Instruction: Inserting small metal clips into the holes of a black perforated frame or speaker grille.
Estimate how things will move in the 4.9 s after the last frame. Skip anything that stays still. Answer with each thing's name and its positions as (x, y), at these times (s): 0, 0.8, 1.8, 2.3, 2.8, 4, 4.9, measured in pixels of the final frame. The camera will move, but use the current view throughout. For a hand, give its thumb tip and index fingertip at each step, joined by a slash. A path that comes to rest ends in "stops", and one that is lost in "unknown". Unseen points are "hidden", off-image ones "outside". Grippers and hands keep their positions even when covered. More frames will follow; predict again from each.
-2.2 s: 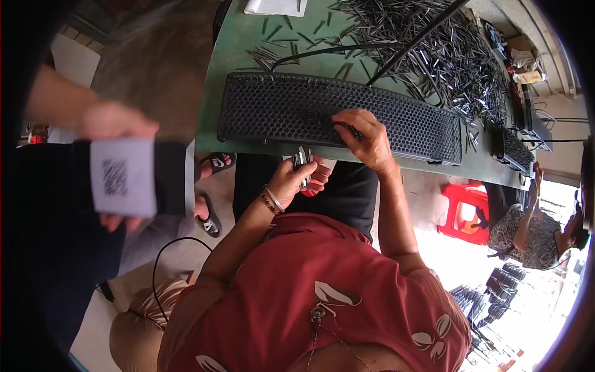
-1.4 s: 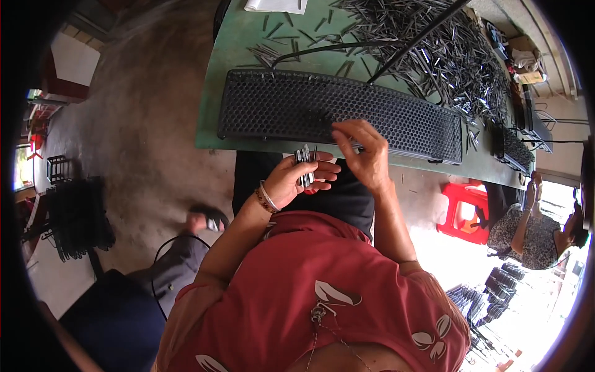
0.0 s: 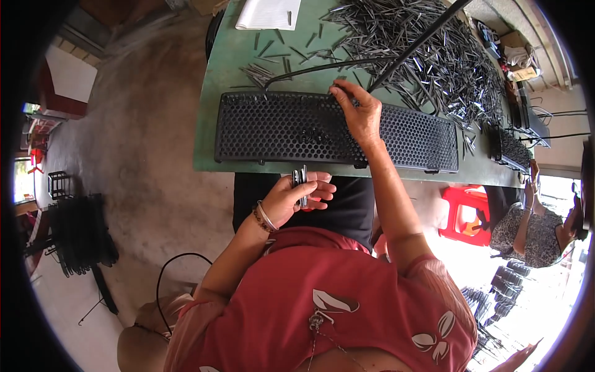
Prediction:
bunch of thin metal clips: (299, 183) (293, 183) (282, 187) (259, 181) (262, 182) (267, 185) (276, 180)
left hand: (314, 182)/(327, 179) (311, 183)/(317, 179) (300, 182)/(306, 178) (271, 172)/(282, 169) (276, 173)/(286, 173) (278, 176)/(290, 176) (284, 175)/(292, 171)
right hand: (334, 91)/(338, 83) (314, 165)/(314, 154) (310, 170)/(310, 165) (277, 105)/(279, 97) (257, 93)/(260, 83) (256, 98)/(254, 91) (266, 88)/(261, 81)

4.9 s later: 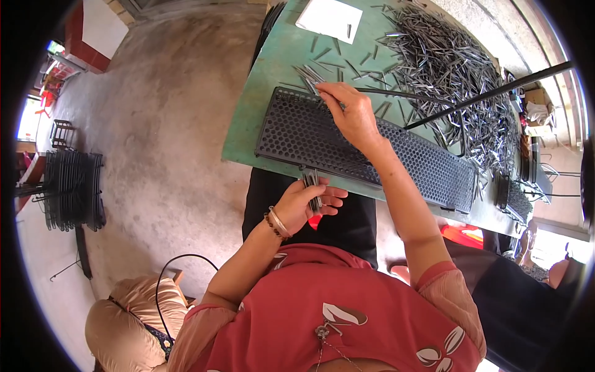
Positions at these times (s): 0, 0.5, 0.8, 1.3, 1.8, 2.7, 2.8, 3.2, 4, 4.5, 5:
bunch of thin metal clips: (311, 189) (313, 189) (309, 180) (313, 181) (318, 188) (300, 172) (301, 172) (303, 175) (301, 176) (307, 177) (312, 186)
left hand: (321, 185)/(329, 183) (320, 185)/(334, 182) (316, 172)/(332, 168) (323, 174)/(337, 168) (325, 184)/(333, 182) (309, 164)/(322, 162) (314, 168)/(324, 165) (316, 168)/(325, 165) (306, 169)/(317, 165) (321, 175)/(328, 167) (322, 184)/(329, 180)
right hand: (325, 95)/(322, 86) (321, 108)/(311, 95) (325, 140)/(323, 130) (334, 140)/(331, 140) (330, 97)/(329, 87) (322, 151)/(318, 131) (323, 156)/(319, 135) (326, 155)/(322, 137) (327, 195)/(326, 183) (335, 150)/(333, 144) (329, 102)/(332, 92)

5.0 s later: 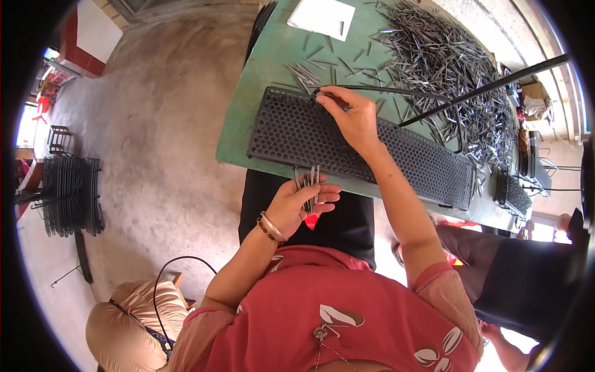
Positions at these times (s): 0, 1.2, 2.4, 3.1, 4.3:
bunch of thin metal clips: (307, 186) (308, 188) (309, 188) (311, 189) (319, 190)
left hand: (317, 184)/(324, 179) (318, 184)/(327, 177) (322, 185)/(332, 176) (323, 186)/(334, 179) (328, 186)/(344, 178)
right hand: (322, 100)/(325, 91) (340, 101)/(339, 94) (336, 105)/(338, 94) (338, 109)/(340, 98) (328, 176)/(323, 168)

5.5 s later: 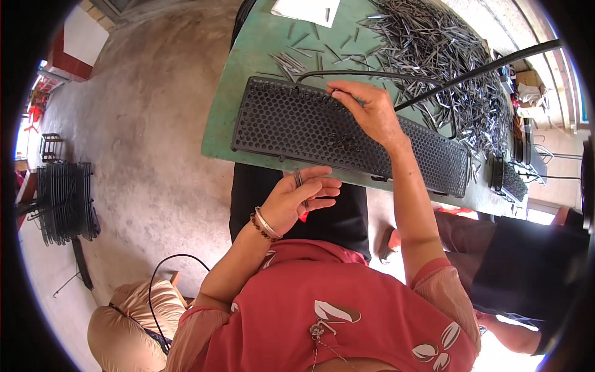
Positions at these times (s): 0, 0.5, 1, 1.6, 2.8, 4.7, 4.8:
bunch of thin metal clips: (300, 186) (298, 184) (298, 184) (300, 186) (331, 173) (328, 153) (328, 153)
left hand: (318, 181)/(329, 171) (314, 181)/(327, 170) (315, 181)/(327, 172) (316, 184)/(329, 174) (325, 178)/(336, 176) (325, 167)/(322, 153) (325, 167)/(322, 155)
right hand: (338, 95)/(334, 84) (338, 98)/(332, 90) (337, 101)/(332, 93) (334, 105)/(326, 89) (340, 161)/(334, 152) (332, 153)/(330, 140) (335, 153)/(333, 140)

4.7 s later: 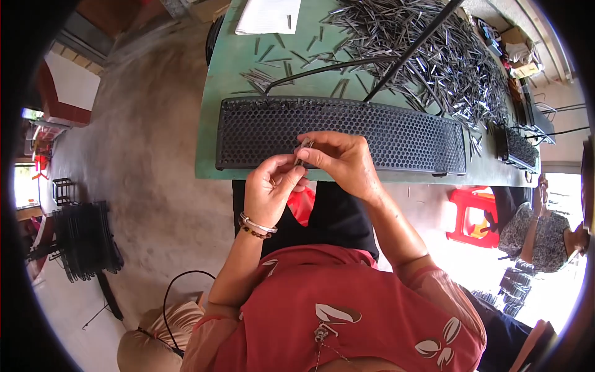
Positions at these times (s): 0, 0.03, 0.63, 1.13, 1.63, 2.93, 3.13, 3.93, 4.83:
bunch of thin metal clips: (301, 156) (302, 156) (313, 161) (311, 157) (312, 155) (307, 161) (307, 162) (309, 164) hidden
left hand: (301, 170)/(298, 158) (301, 170)/(298, 159) (306, 169)/(310, 166) (305, 167)/(307, 163) (310, 166)/(309, 160) (305, 171)/(307, 166) (305, 172)/(308, 167) (309, 173)/(309, 169) (315, 172)/(319, 167)
right hand: (302, 155)/(301, 144) (305, 155)/(304, 143) (320, 157)/(316, 147) (322, 156)/(319, 145) (326, 158)/(322, 144) (339, 100)/(339, 91) (337, 101)/(337, 92) (335, 106)/(334, 92) (320, 162)/(311, 144)

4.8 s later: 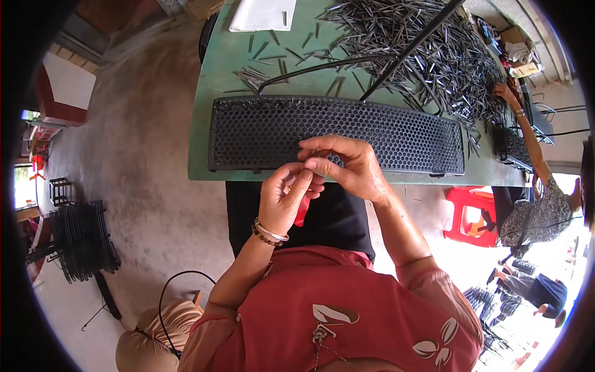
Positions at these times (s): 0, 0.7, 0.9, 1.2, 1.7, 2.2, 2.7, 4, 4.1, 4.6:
black perforated grille frame: (337, 133) (337, 133) (337, 133) (337, 133) (337, 134) (353, 138) (365, 138) (380, 136) stops
left hand: (308, 174)/(312, 168) (204, 153)/(194, 141) (213, 148)/(208, 138) (215, 146)/(210, 135) (215, 148)/(210, 136) (217, 145)/(211, 135) (217, 144)/(212, 134) (214, 125)/(206, 112) (218, 123)/(211, 111) (236, 131)/(228, 119)
right hand: (313, 164)/(304, 146) (319, 99)/(313, 88) (316, 98)/(310, 87) (315, 105)/(307, 94) (452, 139)/(457, 134) (463, 154)/(462, 154) (463, 157)/(462, 161) (351, 234)/(348, 231) (354, 237)/(351, 234) (366, 227)/(364, 223)

